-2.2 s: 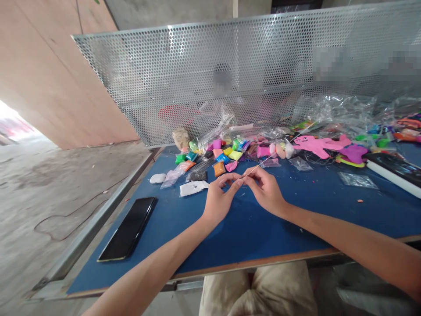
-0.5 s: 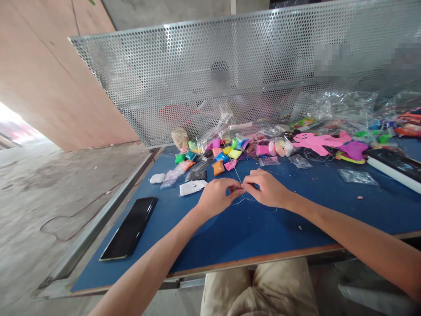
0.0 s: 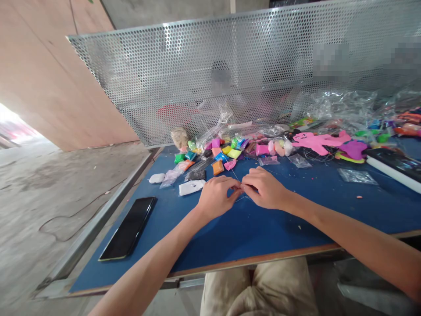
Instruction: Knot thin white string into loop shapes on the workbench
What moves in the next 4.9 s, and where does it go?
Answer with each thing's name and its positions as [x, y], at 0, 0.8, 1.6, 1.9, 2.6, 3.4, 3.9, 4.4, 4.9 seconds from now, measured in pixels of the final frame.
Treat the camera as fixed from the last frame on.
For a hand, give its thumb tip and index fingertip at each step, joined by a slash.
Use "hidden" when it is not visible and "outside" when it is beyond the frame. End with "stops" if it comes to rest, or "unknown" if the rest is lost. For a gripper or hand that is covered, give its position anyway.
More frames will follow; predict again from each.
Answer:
thin white string: [240, 185] [242, 184] [233, 192] [236, 198] [239, 195] [240, 190] [233, 193] [228, 178] [230, 180]
left hand: [242, 190]/[240, 191] [243, 190]/[242, 187] [234, 178]/[233, 181] [238, 181]/[237, 185] [236, 180]/[237, 180] [237, 186]/[236, 183] [233, 181]/[232, 181] [220, 168]/[219, 167] [223, 170]/[221, 169]
right hand: [244, 187]/[249, 194] [244, 181]/[246, 188] [255, 169]/[254, 173] [246, 181]/[245, 179] [246, 178]/[251, 179] [242, 175]/[240, 176] [239, 180]/[236, 182] [249, 152]/[248, 154] [256, 150]/[253, 152]

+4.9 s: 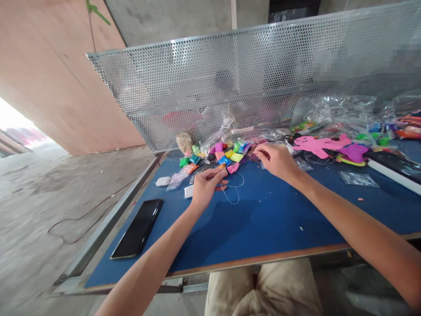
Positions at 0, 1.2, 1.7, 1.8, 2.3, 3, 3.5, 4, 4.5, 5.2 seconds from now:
thin white string: [234, 182] [230, 182] [233, 185] [234, 185] [235, 181] [229, 179] [226, 177] [227, 165] [222, 169] [226, 171]
left hand: [227, 172]/[225, 172] [224, 170]/[223, 170] [228, 174]/[228, 174] [229, 174]/[228, 174] [231, 174]/[232, 173] [227, 175]/[227, 177] [224, 174]/[225, 178] [209, 164]/[219, 159] [223, 170]/[225, 173] [226, 172]/[230, 174]
right hand: [258, 153]/[255, 155] [240, 172]/[240, 170] [238, 173]/[239, 174] [238, 174]/[238, 175] [241, 169]/[241, 168] [239, 179]/[235, 174] [240, 186]/[233, 170] [240, 176]/[238, 159] [244, 175]/[236, 173] [245, 173]/[238, 167]

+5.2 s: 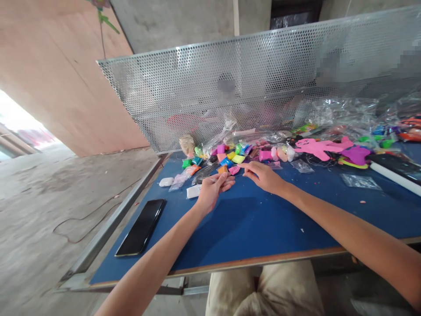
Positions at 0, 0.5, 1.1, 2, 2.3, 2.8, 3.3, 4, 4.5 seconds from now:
thin white string: [227, 172] [221, 202] [232, 183] [233, 177] [234, 177] [236, 178] [233, 176] [226, 170] [225, 170]
left hand: [227, 173]/[231, 175] [230, 175]/[231, 172] [233, 181]/[237, 176] [239, 184]/[238, 180] [238, 184]/[238, 180] [240, 184]/[240, 183] [237, 179]/[240, 177] [227, 173]/[233, 174] [227, 174]/[232, 177]
right hand: [246, 174]/[238, 168] [240, 183]/[237, 185] [255, 163]/[250, 160] [251, 165]/[250, 174] [249, 169]/[248, 177] [246, 172]/[246, 180] [245, 172]/[243, 180] [246, 181]/[237, 169] [243, 186]/[236, 172]

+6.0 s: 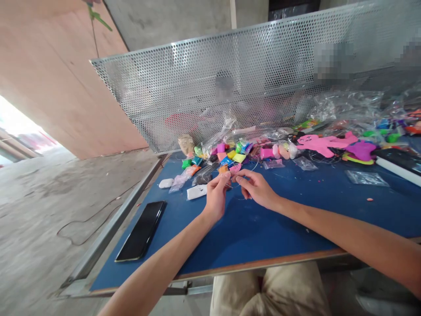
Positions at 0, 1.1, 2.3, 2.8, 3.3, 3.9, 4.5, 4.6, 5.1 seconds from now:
thin white string: [232, 178] [238, 189] [242, 177] [240, 176] [240, 173] [245, 178] [246, 184] [245, 183] [240, 181]
left hand: [230, 175]/[234, 174] [235, 175]/[234, 169] [233, 174]/[232, 174] [232, 174]/[232, 175] [233, 174]/[231, 176] [236, 176]/[235, 169] [246, 193]/[245, 187] [244, 189]/[243, 183] [238, 183]/[237, 177]
right hand: [237, 178]/[232, 179] [247, 174]/[244, 177] [246, 168]/[248, 173] [245, 170]/[243, 176] [244, 173]/[242, 174] [249, 174]/[250, 177] [250, 179]/[249, 181] [251, 175]/[246, 176] [244, 177]/[243, 179]

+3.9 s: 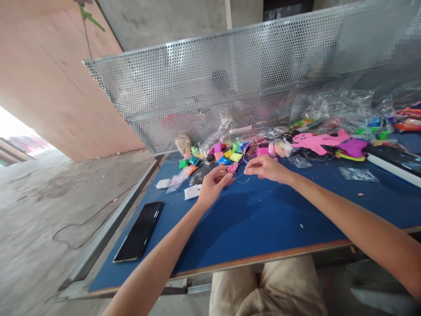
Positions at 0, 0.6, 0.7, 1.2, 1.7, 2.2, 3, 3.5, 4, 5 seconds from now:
thin white string: [241, 176] [241, 183] [241, 182] [236, 179] [235, 175] [235, 174] [236, 179] [234, 178] [235, 178] [231, 181]
left hand: [231, 175]/[230, 168] [242, 191]/[241, 186] [239, 187]/[239, 182] [233, 181]/[233, 176] [231, 177]/[231, 179] [234, 179]/[233, 178] [235, 181]/[232, 181] [233, 179]/[231, 178] [234, 177]/[231, 179] [216, 167]/[214, 165]
right hand: [244, 172]/[246, 176] [245, 178]/[244, 180] [246, 174]/[242, 175] [239, 175]/[239, 178] [239, 174]/[239, 176] [239, 171]/[238, 173] [239, 171]/[240, 174] [237, 176]/[236, 178] [236, 176]/[236, 180] [239, 177]/[240, 179]

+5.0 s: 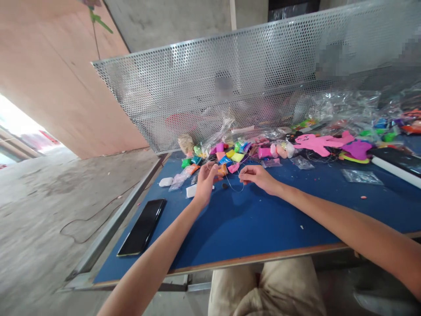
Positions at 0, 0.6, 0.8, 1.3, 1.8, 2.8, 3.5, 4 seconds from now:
thin white string: [232, 181] [239, 182] [238, 180] [239, 174] [236, 174] [234, 174] [228, 170] [231, 173]
left hand: [218, 166]/[216, 164] [230, 180]/[231, 180] [232, 180]/[233, 182] [235, 175]/[236, 180] [231, 175]/[233, 173] [227, 175]/[231, 178] [224, 173]/[227, 178] [228, 175]/[231, 179]
right hand: [240, 177]/[241, 178] [243, 176]/[245, 178] [243, 174]/[244, 177] [244, 170]/[247, 174] [239, 171]/[244, 177] [244, 172]/[238, 178] [241, 183]/[236, 167] [242, 177]/[236, 174]

